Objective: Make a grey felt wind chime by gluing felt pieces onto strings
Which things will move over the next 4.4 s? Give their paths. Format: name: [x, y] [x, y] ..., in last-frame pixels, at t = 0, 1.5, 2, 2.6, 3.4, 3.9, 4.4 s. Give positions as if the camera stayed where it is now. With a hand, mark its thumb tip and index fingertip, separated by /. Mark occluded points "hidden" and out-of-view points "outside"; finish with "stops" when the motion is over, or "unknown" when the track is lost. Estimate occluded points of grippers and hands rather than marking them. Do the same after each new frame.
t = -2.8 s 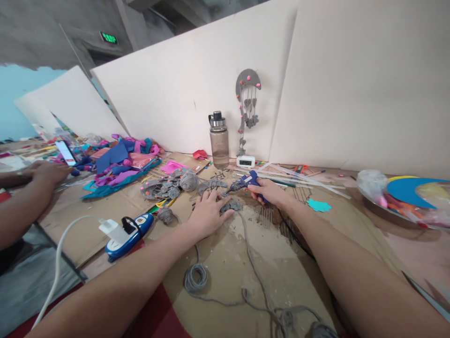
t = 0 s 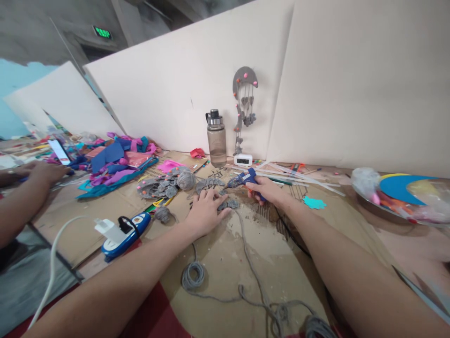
blue hot glue gun: [245, 179] [235, 178] [236, 178] [237, 178] [235, 181] stops
left hand: [230, 209]/[227, 196] [207, 198]/[208, 192] [210, 198]/[213, 198] [205, 201]/[216, 200] [209, 203]/[215, 202] stops
right hand: [246, 185]/[248, 188] [234, 186]/[234, 189] [236, 186]/[235, 188] [236, 186]/[236, 188] [234, 189]/[236, 192] stops

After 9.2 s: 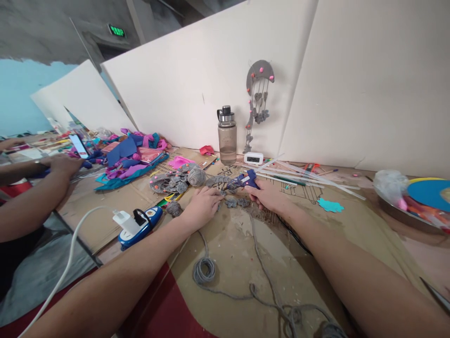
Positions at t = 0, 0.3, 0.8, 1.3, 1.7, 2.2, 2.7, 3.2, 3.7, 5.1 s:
left hand: [220, 201]/[225, 201] [219, 201]/[225, 200] [219, 201]/[228, 199] [209, 194]/[214, 195] [211, 195]/[210, 195] [218, 192]/[213, 195] [208, 193]/[214, 193] [223, 205]/[220, 201] [214, 195]/[214, 197] [215, 195]/[214, 191]
right hand: [246, 188]/[250, 193] [245, 190]/[250, 194] [247, 186]/[248, 189] [242, 187]/[242, 189] stops

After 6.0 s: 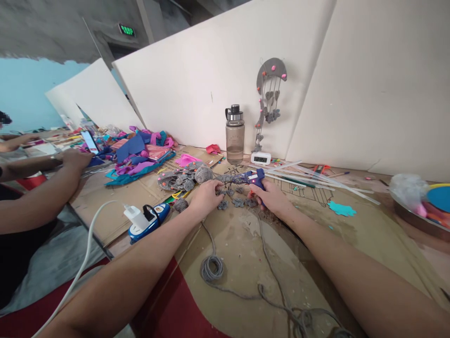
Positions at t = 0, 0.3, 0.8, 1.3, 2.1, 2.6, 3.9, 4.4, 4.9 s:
blue hot glue gun: [255, 177] [255, 178] [252, 179] [246, 182] [243, 183] [243, 182] [263, 175] stops
left hand: [222, 196]/[224, 186] [223, 196]/[222, 186] [222, 199]/[218, 202] [221, 200]/[220, 197] [222, 199]/[221, 200] stops
right hand: [250, 186]/[252, 190] [250, 187]/[251, 191] [248, 188]/[248, 190] [245, 190]/[248, 197] [244, 191]/[247, 199] [243, 191]/[247, 197] [262, 183]/[263, 186] [263, 186]/[266, 190] [264, 186]/[266, 190]

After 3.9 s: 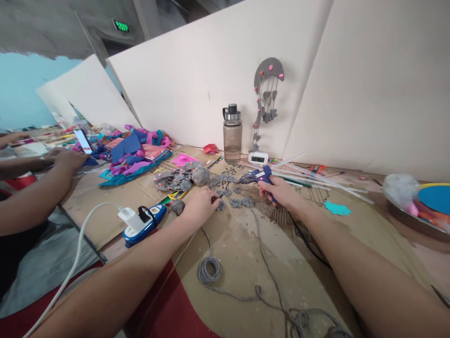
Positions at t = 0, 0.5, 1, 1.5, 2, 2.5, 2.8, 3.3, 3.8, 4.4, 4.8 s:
blue hot glue gun: [260, 176] [261, 177] [262, 177] [263, 177] [254, 177] [245, 181] stops
right hand: [259, 183]/[260, 186] [260, 186]/[263, 190] [261, 186]/[263, 190] [262, 185]/[263, 190] [251, 187]/[252, 190] [243, 191]/[244, 195] stops

